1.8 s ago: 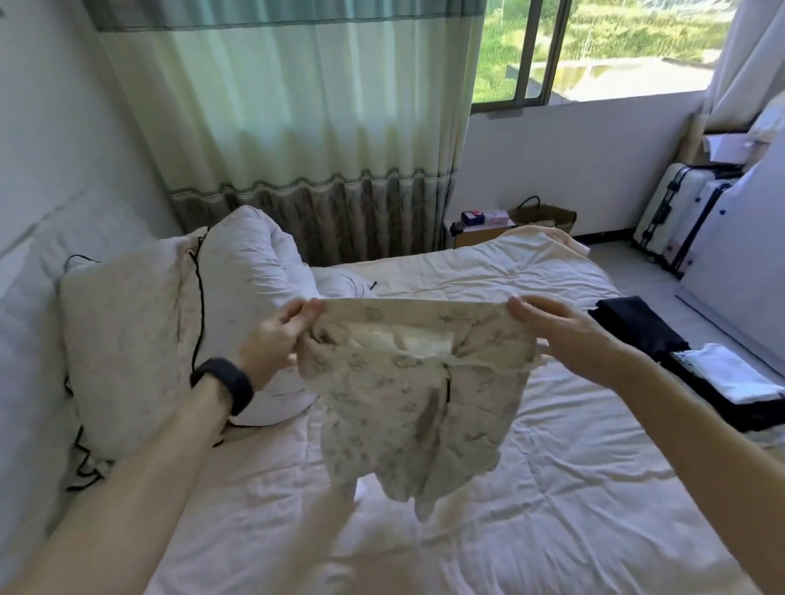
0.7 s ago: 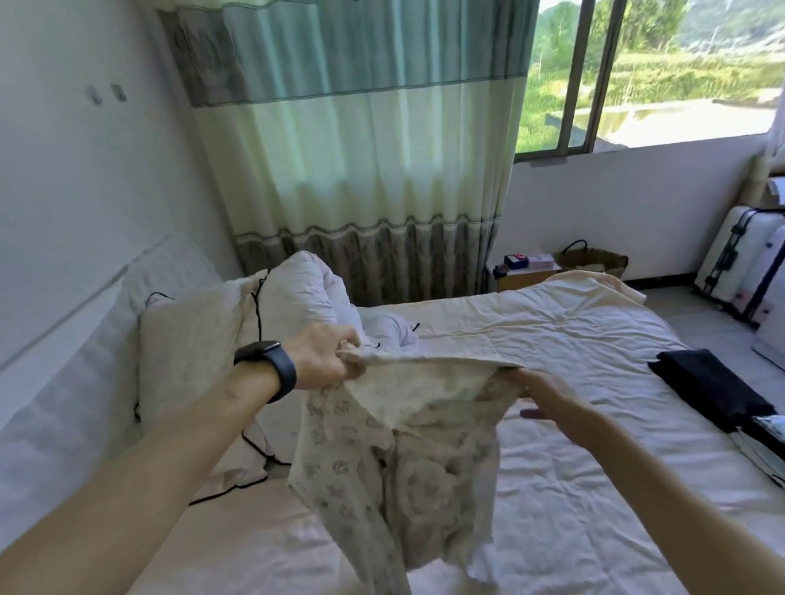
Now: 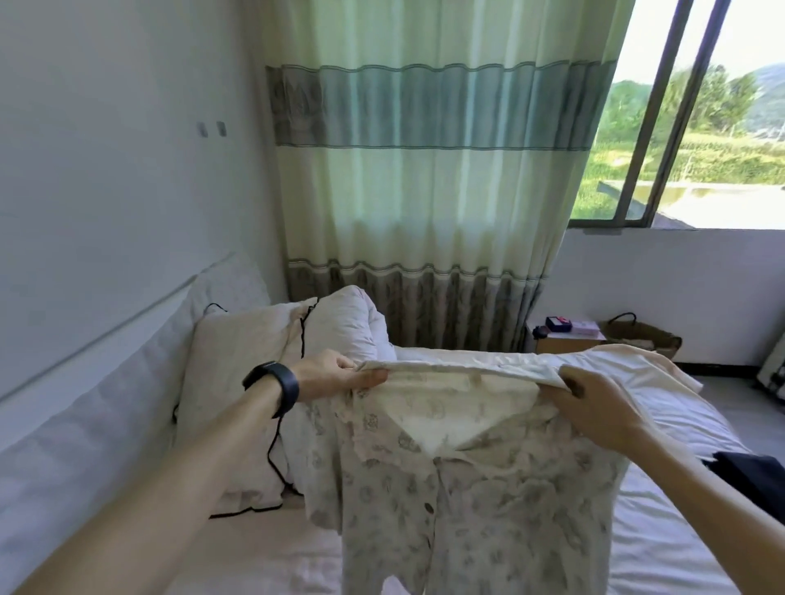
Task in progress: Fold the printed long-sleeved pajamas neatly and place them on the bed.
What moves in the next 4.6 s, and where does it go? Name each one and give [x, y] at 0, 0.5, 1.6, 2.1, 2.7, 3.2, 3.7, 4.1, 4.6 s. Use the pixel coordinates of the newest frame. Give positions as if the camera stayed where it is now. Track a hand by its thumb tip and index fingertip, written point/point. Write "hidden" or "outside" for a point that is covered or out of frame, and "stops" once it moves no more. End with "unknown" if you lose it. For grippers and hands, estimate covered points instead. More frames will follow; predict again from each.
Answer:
pale printed long-sleeved pajama top: [448, 515] [428, 542] outside outside outside outside outside outside outside
left hand: [391, 370]/[345, 389] [343, 398]/[317, 419] outside [405, 530]/[388, 529] [410, 537]/[403, 539] [433, 519]/[425, 528] [408, 507]/[407, 524] [380, 585]/[376, 584] outside
right hand: [542, 381]/[572, 401] [550, 419]/[593, 457] outside [556, 521]/[594, 539] [524, 541]/[546, 548] [551, 545]/[556, 552] [546, 532]/[554, 531] [431, 582]/[435, 566] [414, 593]/[423, 558]

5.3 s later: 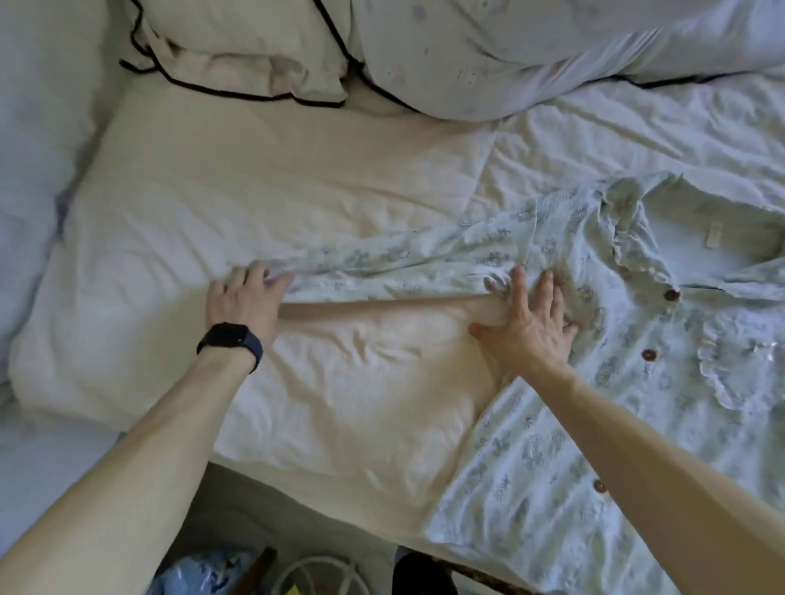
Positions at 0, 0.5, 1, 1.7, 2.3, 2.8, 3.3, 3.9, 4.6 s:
pale printed long-sleeved pajama top: [626, 417] [610, 394] [612, 387] [650, 415] outside outside outside [738, 452] [674, 469]
left hand: [264, 304]/[289, 273] [250, 235]/[231, 244] [259, 241]/[231, 249] [653, 419]/[665, 372] [770, 487]/[757, 440] outside/[784, 444] outside outside [452, 530]/[440, 518]
right hand: [470, 326]/[521, 265] [429, 309]/[420, 293] [421, 297]/[426, 276] [745, 474]/[777, 457] outside outside outside outside outside

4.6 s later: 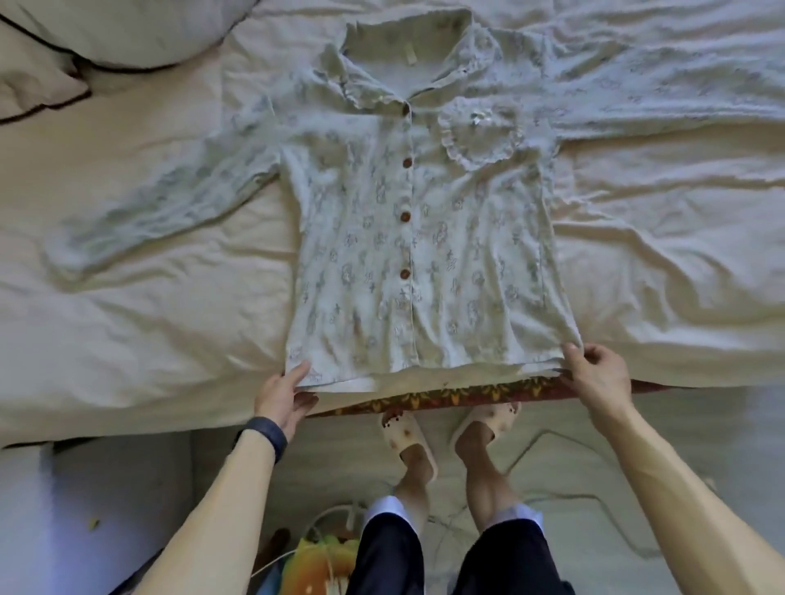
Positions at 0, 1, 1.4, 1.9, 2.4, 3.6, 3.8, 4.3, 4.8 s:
pale printed long-sleeved pajama top: [411, 215] [429, 234] [422, 228] [431, 240] [432, 238] [429, 237] [429, 237] [429, 237] [498, 131]
left hand: [309, 364]/[306, 365] [352, 385]/[304, 364] [409, 369]/[412, 355] [389, 374]/[375, 352] [324, 389]/[316, 390] [455, 366]/[434, 372] [468, 332]/[456, 307] [560, 239]/[541, 226] [713, 83]/[709, 54]
right hand: [564, 341]/[561, 359] [595, 353]/[617, 347] [519, 359]/[514, 343] [558, 359]/[575, 351] [602, 352]/[609, 378] [602, 366]/[603, 365] [568, 343]/[587, 308] [625, 239]/[613, 217] outside

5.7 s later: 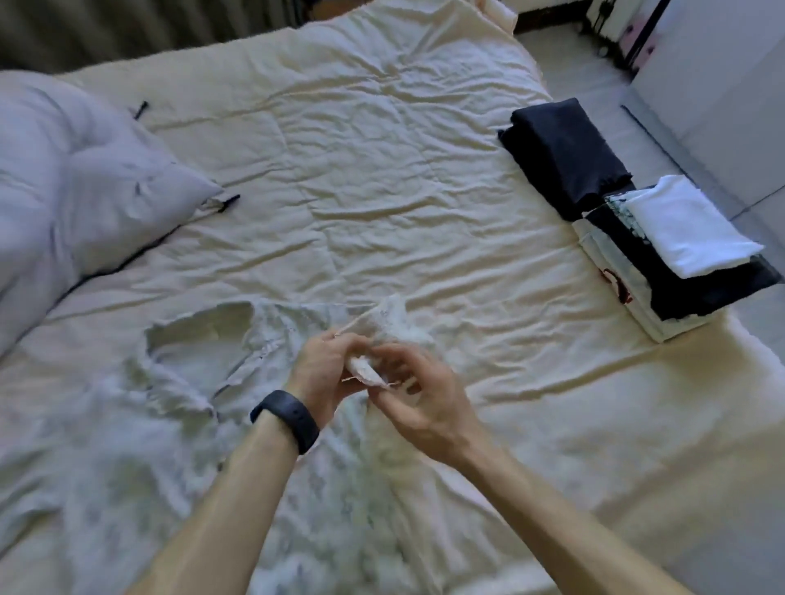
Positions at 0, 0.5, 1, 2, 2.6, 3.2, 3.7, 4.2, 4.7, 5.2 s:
pale printed long-sleeved pajama top: [251, 497] [242, 522] [219, 542] [231, 517] [230, 518] [230, 518] [183, 548] [259, 505] [277, 505] [262, 524]
left hand: [370, 341]/[378, 347] outside [215, 428]/[204, 403] [305, 332]/[299, 313] [246, 575]/[240, 521] outside outside outside/[22, 582] outside/[145, 569] [88, 513]/[79, 486]
right hand: [374, 388]/[373, 359] outside/[290, 564] [305, 431]/[308, 436] [345, 415]/[354, 419] [252, 406]/[268, 364] outside outside outside/[59, 592] [341, 570]/[357, 553] [118, 459]/[154, 435]

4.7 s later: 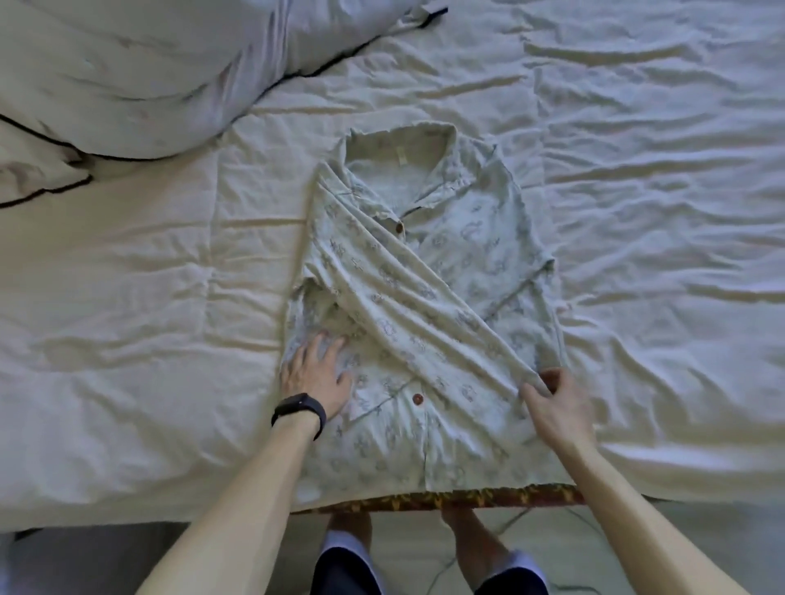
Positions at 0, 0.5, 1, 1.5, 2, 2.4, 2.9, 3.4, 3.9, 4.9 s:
pale printed long-sleeved pajama top: [417, 337] [426, 338] [420, 330] [414, 327] [404, 320] [400, 318] [415, 319] [415, 319] [416, 329] [433, 498]
left hand: [346, 369]/[341, 334] [305, 275]/[296, 253] [263, 280]/[272, 276] [264, 273]/[274, 272] [275, 249]/[274, 259] [274, 252]/[259, 247] [331, 222]/[324, 190] [408, 402]/[404, 358] [321, 481]/[305, 481] outside
right hand: [524, 383]/[536, 376] [351, 229]/[370, 223] [296, 164]/[302, 177] [302, 160]/[305, 170] [278, 171]/[293, 182] [296, 180]/[305, 162] [390, 313]/[407, 278] [455, 373]/[464, 334] [551, 467]/[568, 465] outside

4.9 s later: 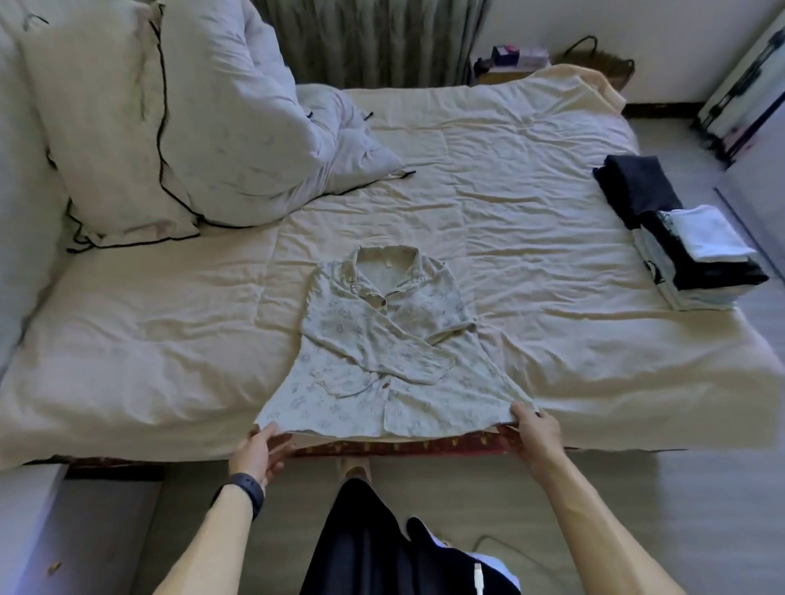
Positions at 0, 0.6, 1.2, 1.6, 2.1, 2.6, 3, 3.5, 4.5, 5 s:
pale printed long-sleeved pajama top: [388, 350] [386, 315] [388, 304] [388, 284] [388, 293] [386, 292] [383, 283] stops
left hand: [275, 426]/[273, 427] [303, 271]/[307, 275] [326, 255]/[310, 255] [306, 240]/[304, 245] [369, 247]/[366, 247] [366, 243]/[361, 247] [359, 262]/[352, 250] [341, 292]/[316, 284] [380, 307]/[370, 292] [447, 333]/[442, 301]
right hand: [511, 406]/[508, 411] [457, 275]/[459, 277] [439, 255]/[454, 255] [457, 239]/[455, 241] [407, 247]/[405, 240] [406, 238]/[413, 244] [403, 257]/[409, 243] [400, 279]/[419, 265] [386, 303]/[397, 287] [479, 300]/[480, 284]

